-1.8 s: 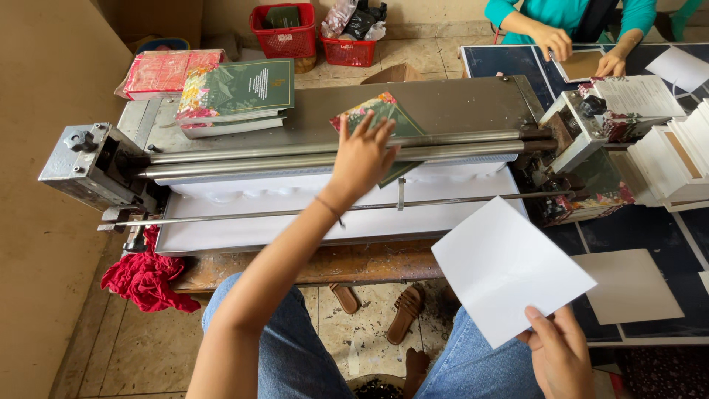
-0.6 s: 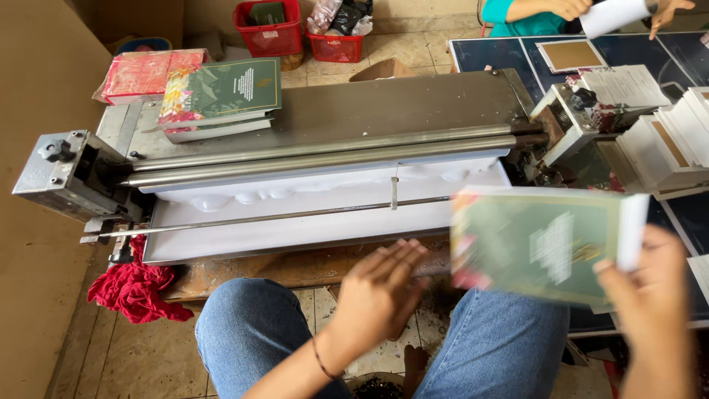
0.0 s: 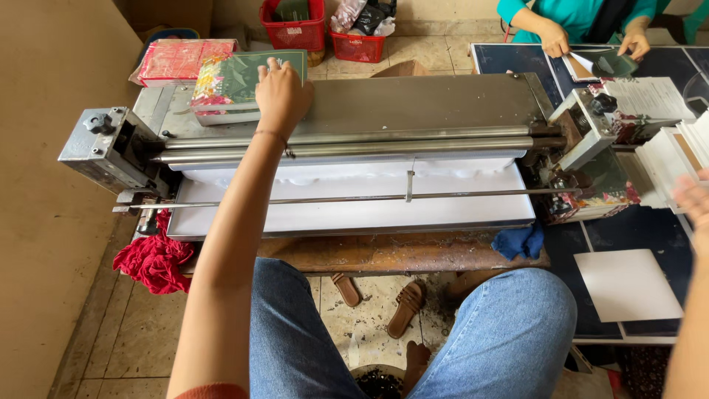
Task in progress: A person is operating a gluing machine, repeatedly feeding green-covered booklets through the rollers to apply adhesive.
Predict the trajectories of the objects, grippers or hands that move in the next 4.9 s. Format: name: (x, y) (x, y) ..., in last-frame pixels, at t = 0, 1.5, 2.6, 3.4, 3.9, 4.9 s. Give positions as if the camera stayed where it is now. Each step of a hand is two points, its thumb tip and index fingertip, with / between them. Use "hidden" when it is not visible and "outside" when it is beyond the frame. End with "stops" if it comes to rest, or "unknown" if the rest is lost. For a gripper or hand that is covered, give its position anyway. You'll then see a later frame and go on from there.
green floral sheet with white back: (246, 80) (401, 139) (489, 207) (496, 277) (473, 271) outside
green floral sheet with white back: hidden (250, 80) (318, 61) (392, 124) (400, 187) outside
left hand: (317, 79)/(287, 67) (391, 110)/(382, 95) (337, 81)/(338, 91) (425, 174)/(424, 159) (424, 228)/(423, 216) (408, 223)/(413, 209)

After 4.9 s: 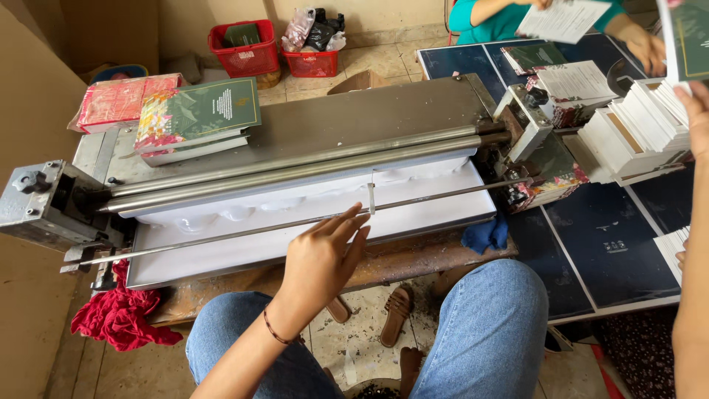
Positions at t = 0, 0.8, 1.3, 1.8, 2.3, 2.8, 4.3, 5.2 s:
green floral sheet with white back: (691, 39) (574, 84) stops
green floral sheet with white back: (198, 114) (198, 114) (194, 113) (300, 97) (343, 125) (352, 184) (469, 277) (489, 282)
green floral sheet with white back: hidden hidden hidden (191, 115) (191, 115) (191, 115) (347, 161) (432, 265)
left hand: (366, 237)/(370, 222) (275, 121)/(218, 122) (274, 113)/(249, 104) (331, 115)/(326, 121) (353, 123)/(341, 112) (271, 105)/(213, 106) (362, 215)/(351, 190) (465, 337)/(452, 298)
right hand: (669, 69)/(679, 56) (526, 229)/(501, 265) (527, 231)/(496, 256) (528, 229)/(490, 248) (465, 221)/(454, 210) (384, 224)/(377, 202) (499, 317)/(499, 283) (464, 309)/(462, 278)

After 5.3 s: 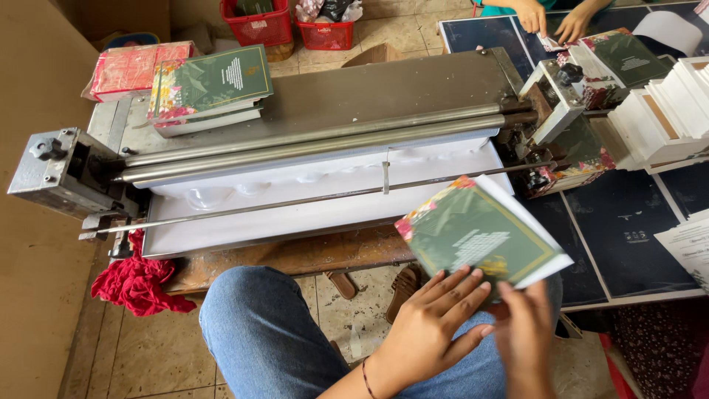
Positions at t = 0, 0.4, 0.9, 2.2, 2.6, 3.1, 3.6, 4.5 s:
green floral sheet with white back: (548, 264) (592, 259) (631, 255) (628, 262) stops
green floral sheet with white back: (474, 236) (641, 202) (592, 248) (588, 256) stops
green floral sheet with white back: (211, 83) (211, 83) (199, 83) (359, 108) (366, 161) (378, 204) (500, 181) (485, 270)
green floral sheet with white back: hidden hidden hidden (199, 85) (199, 85) (199, 85) (300, 62) (382, 145)
left hand: (491, 336)/(491, 292) (417, 265)/(417, 236) (282, 75)/(220, 71) (375, 102)/(364, 98) (348, 89)/(336, 74) (283, 86)/(244, 70) (328, 81)/(332, 88) (400, 197)/(412, 172)
right hand: (502, 291)/(516, 258) (656, 253)/(660, 228) (604, 275)/(615, 279) (452, 214)/(447, 195) (394, 201)/(393, 179) (431, 224)/(411, 214) (539, 249)/(533, 231) (510, 306)/(513, 271)

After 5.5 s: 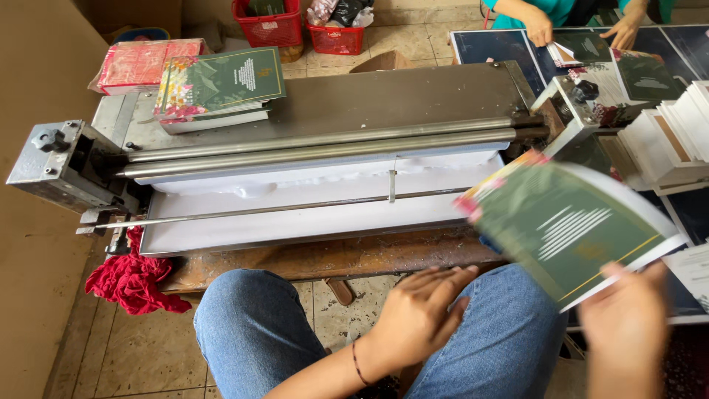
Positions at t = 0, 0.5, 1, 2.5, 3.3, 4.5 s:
green floral sheet with white back: (219, 83) (219, 83) (205, 86) (378, 148) (448, 192) (471, 282)
green floral sheet with white back: hidden hidden hidden (205, 87) (249, 62) (379, 163)
left hand: (468, 308)/(474, 278) (426, 289)/(434, 266) (282, 91)/(249, 64) (338, 94)/(310, 71) (289, 65)/(291, 79) (414, 208)/(415, 181)

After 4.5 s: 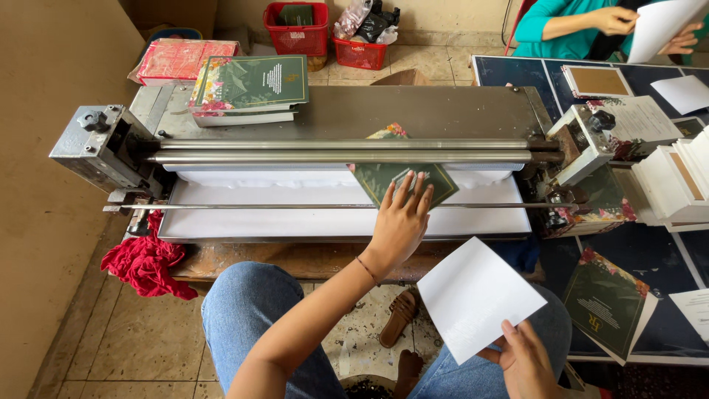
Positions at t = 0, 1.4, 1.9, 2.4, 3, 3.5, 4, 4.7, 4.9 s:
green floral sheet with white back: (480, 297) (474, 272) hidden hidden hidden hidden hidden hidden hidden
green floral sheet with white back: (401, 172) (459, 313) hidden hidden (684, 319) stops
green floral sheet with white back: (249, 83) (249, 83) (249, 83) (249, 83) (246, 85) (393, 126) (443, 130) (416, 133) (406, 133)
left hand: (429, 219)/(433, 193) (424, 306)/(406, 253) (385, 281)/(362, 241) (370, 269)/(363, 241) (319, 100)/(277, 80) (390, 163)/(396, 142) (442, 163)/(455, 137) (414, 176)/(423, 148) (401, 177)/(410, 149)
right hand: (511, 329)/(506, 303) (522, 342)/(522, 310) unknown

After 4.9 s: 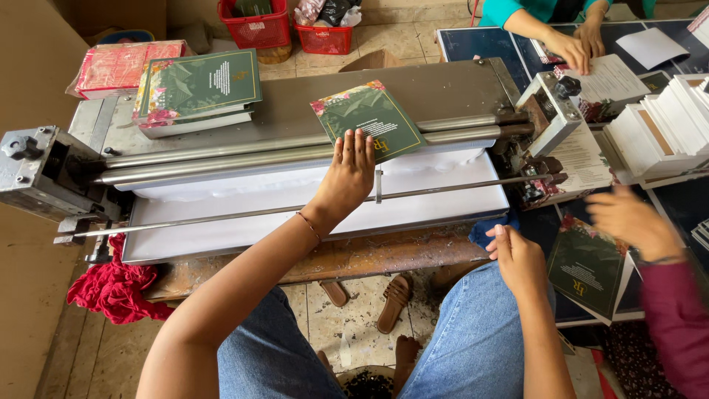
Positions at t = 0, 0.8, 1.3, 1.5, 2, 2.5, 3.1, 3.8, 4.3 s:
green floral sheet with white back: (367, 122) (399, 120) (360, 127) (376, 124) (346, 79) (365, 98) (381, 173) (473, 196) (545, 208)
green floral sheet with white back: (199, 88) (199, 88) (199, 88) (199, 88) (199, 88) (199, 88) (199, 88) (233, 56) (407, 113)
left hand: (371, 167)/(376, 138) (406, 161)/(413, 132) (372, 171)/(374, 144) (391, 169)/(392, 141) (366, 101)/(362, 106) (397, 112)/(369, 96) (271, 70)/(214, 45) (258, 70)/(269, 71) (415, 158)/(420, 134)
right hand: (502, 233)/(489, 242) (513, 231)/(502, 247) (507, 233)/(496, 267) (506, 231)/(496, 264) (503, 229)/(487, 248) (487, 214)/(469, 209) (405, 208)/(387, 190) (518, 257)/(516, 253) (565, 282)/(580, 253)

